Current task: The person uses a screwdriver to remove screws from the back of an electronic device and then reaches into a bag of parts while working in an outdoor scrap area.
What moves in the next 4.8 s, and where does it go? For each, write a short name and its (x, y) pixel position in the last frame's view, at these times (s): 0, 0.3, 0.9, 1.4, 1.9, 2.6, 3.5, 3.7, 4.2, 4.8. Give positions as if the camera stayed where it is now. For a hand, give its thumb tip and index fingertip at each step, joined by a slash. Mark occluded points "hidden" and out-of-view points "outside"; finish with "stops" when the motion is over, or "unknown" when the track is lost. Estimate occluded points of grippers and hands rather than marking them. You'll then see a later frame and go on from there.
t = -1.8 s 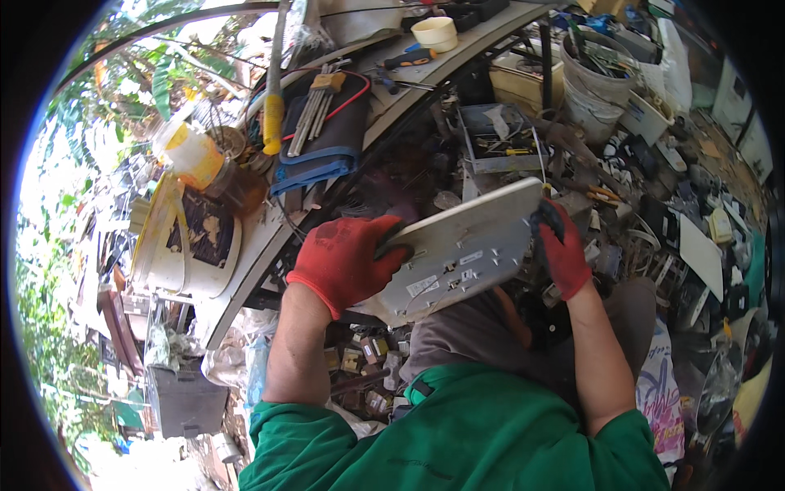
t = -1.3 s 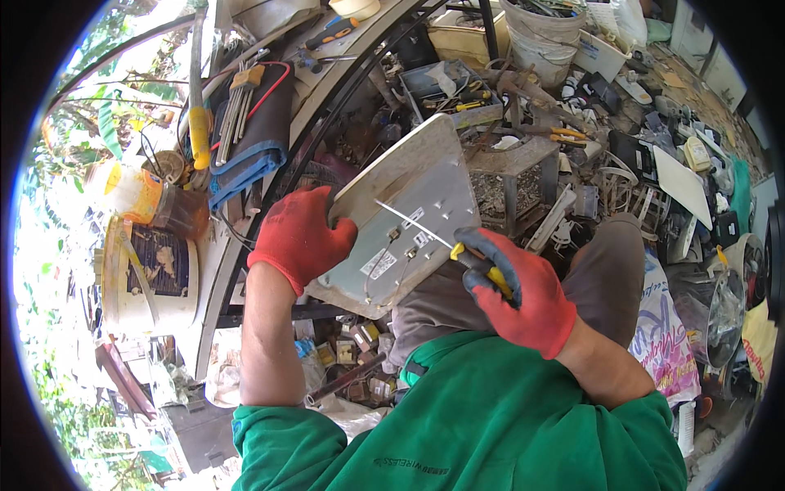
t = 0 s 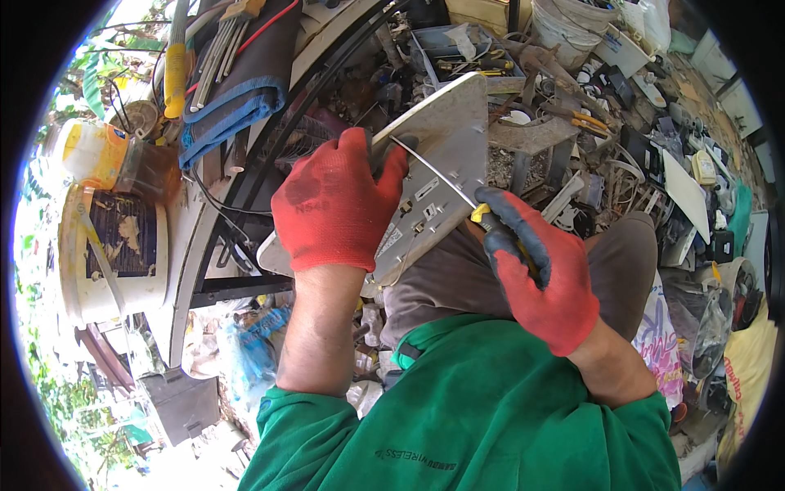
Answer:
flat beige panel device with grey metal back: (405, 191) (420, 189) (469, 161) (464, 161) (474, 163) (479, 158) (472, 161) (471, 174) (454, 178) (459, 176)
yellow and grey screwdriver: (481, 215) (497, 225) (544, 251) (537, 235) (557, 239) (540, 223) (545, 227) (552, 219) (539, 198) (546, 199)
left hand: (397, 154)/(354, 160) (411, 161)/(371, 168) (457, 180)/(420, 183) (450, 177)/(415, 181) (458, 175)/(420, 182) (465, 175)/(429, 173) (457, 164)/(417, 168) (457, 159)/(414, 164) (437, 153)/(396, 164) (440, 159)/(400, 167)
right hand: (497, 256)/(495, 202) (514, 260)/(505, 219) (560, 273)/(546, 236) (553, 277)/(549, 249) (575, 259)/(576, 204) (560, 275)/(551, 244) (574, 265)/(568, 216) (570, 254)/(580, 198) (596, 272)/(584, 217) (587, 268)/(586, 208)

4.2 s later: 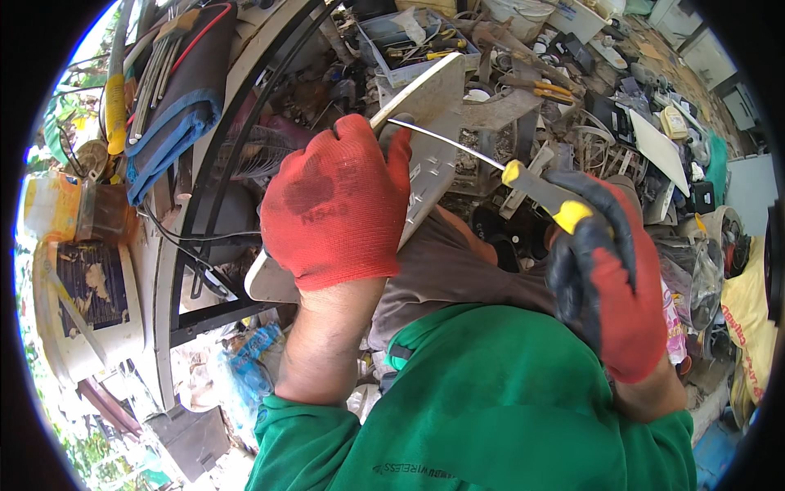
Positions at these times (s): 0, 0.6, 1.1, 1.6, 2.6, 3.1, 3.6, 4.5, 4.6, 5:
flat beige panel device with grey metal back: (417, 166) (422, 163) (415, 164) (412, 164) (397, 169) (396, 170) (406, 168) stops
yellow and grey screwdriver: (514, 174) (522, 175) (507, 180) (506, 175) (497, 173) (496, 167) (511, 166) (501, 168) (501, 166) (502, 179)
left hand: (395, 142)/(352, 161) (400, 148)/(357, 163) (392, 138)/(345, 157) (386, 145)/(343, 163) (377, 145)/(332, 166) (376, 143)/(330, 163) (388, 153)/(342, 169) stops
right hand: (588, 248)/(566, 188) (577, 243)/(568, 179) (561, 241)/(559, 183) (563, 239)/(559, 195) (578, 223)/(562, 154) (565, 233)/(556, 162) (592, 221)/(604, 145) (556, 236)/(553, 178) (554, 230)/(555, 184) (551, 247)/(553, 181)

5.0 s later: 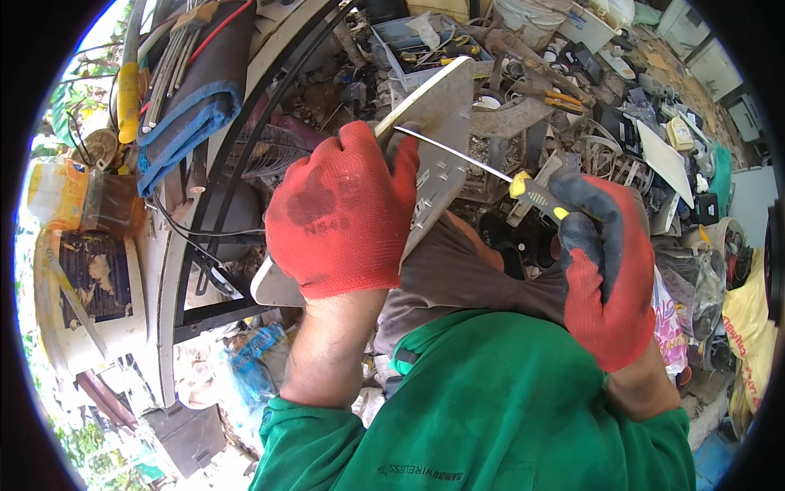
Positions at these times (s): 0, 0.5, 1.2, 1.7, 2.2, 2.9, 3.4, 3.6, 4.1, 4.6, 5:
flat beige panel device with grey metal back: (423, 169) (411, 172) (418, 170) (419, 168) (419, 162) (420, 153) (421, 136) (424, 138) (425, 133) (448, 129) (435, 141)
yellow and grey screwdriver: (520, 185) (507, 184) (515, 185) (512, 184) (519, 181) (513, 182) (504, 200) (510, 201) (513, 199) (540, 208) (536, 211)
right hand: (565, 253)/(570, 188) (562, 241)/(563, 188) (565, 247)/(566, 203) (563, 248)/(558, 208) (561, 243)/(567, 201) (556, 246)/(567, 196) (535, 261)/(543, 220) (540, 236)/(533, 192) (526, 230)/(539, 188) (546, 234)/(550, 199) (541, 224)/(544, 183)

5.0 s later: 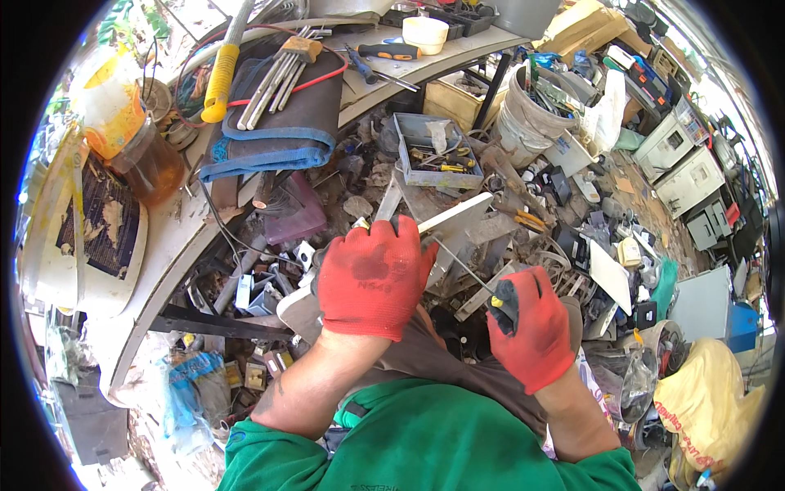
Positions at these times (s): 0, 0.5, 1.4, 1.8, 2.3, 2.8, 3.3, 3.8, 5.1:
flat beige panel device with grey metal back: (439, 238) (411, 259) (408, 264) (411, 266) (408, 265) (406, 269) (379, 271) (394, 263) (400, 271)
yellow and grey screwdriver: (497, 301) (489, 234) (484, 237) (486, 238) (485, 239) (492, 238) (492, 238) (497, 240) (492, 234)
left hand: (425, 250)/(398, 241) (399, 247)/(400, 212) (378, 243)/(394, 212) (379, 239)/(395, 216) (373, 237)/(382, 206) (386, 227)/(387, 205) (155, 202)/(150, 200) (399, 303)/(380, 278) (380, 269)/(363, 234)
right hand: (498, 311)/(507, 282) (471, 241)/(472, 204) (468, 243)/(467, 212) (470, 242)/(471, 211) (468, 245)/(468, 215) (478, 247)/(474, 213) (479, 246)/(475, 214) (483, 247)/(480, 213) (479, 238)/(476, 207)

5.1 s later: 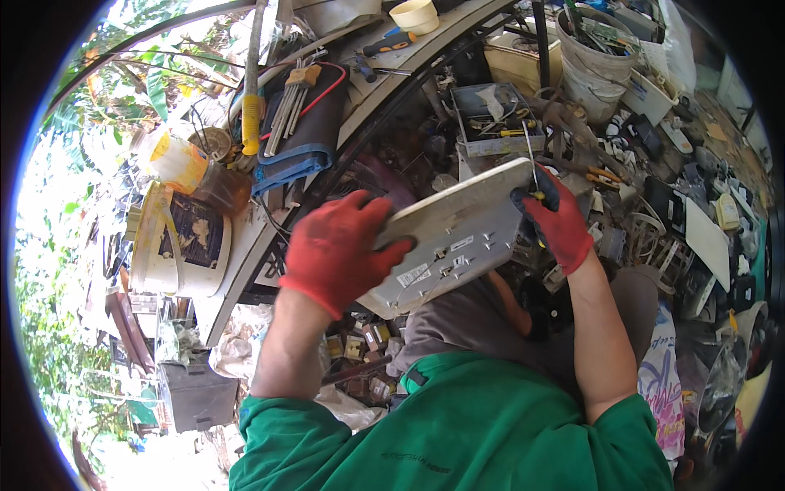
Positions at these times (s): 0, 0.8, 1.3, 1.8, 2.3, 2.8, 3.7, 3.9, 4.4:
flat beige panel device with grey metal back: (432, 243) (413, 234) (415, 243) (417, 242) (435, 243) (442, 238) (441, 235) (447, 239) (425, 249)
yellow and grey screwdriver: (538, 196) (480, 297) (452, 301) (453, 312) (478, 321) (479, 325) (470, 281) (480, 288) (490, 311)
left hand: (400, 243)/(382, 214) (386, 228)/(381, 214) (392, 241)/(389, 224) (396, 245)/(393, 229) (419, 251)/(399, 248) (431, 257)/(409, 249) (413, 249)/(428, 230) (404, 247)/(424, 220) (405, 277)/(429, 209)
right hand: (522, 203)/(518, 170) (494, 322)/(478, 266) (467, 326)/(452, 276) (465, 326)/(448, 286) (494, 315)/(466, 292) (495, 314)/(468, 295) (486, 318)/(487, 274) (502, 307)/(493, 283) (515, 314)/(490, 314)

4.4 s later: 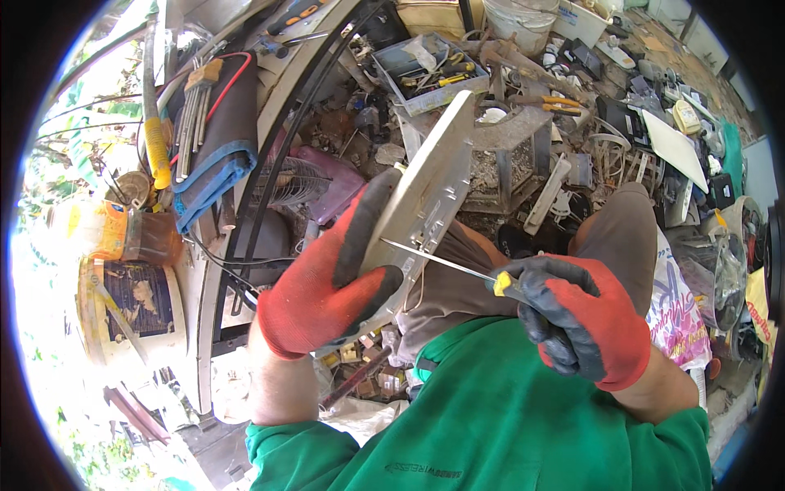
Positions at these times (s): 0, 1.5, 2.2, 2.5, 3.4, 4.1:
flat beige panel device with grey metal back: (402, 231) (417, 200) (416, 194) (414, 211) (410, 209) (419, 186)
yellow and grey screwdriver: (503, 284) (506, 277) (506, 271) (509, 269) (513, 249) (506, 241)
left hand: (388, 273)/(391, 181) (379, 250)/(415, 220) (395, 237)/(420, 215) (397, 246)/(421, 180) (395, 238)/(405, 165) (387, 214)/(410, 199)
right hand: (537, 280)/(502, 285) (550, 276)/(507, 307) (548, 278)/(519, 279) (534, 270)/(503, 292) (538, 275)/(534, 242) (539, 265)/(524, 225)

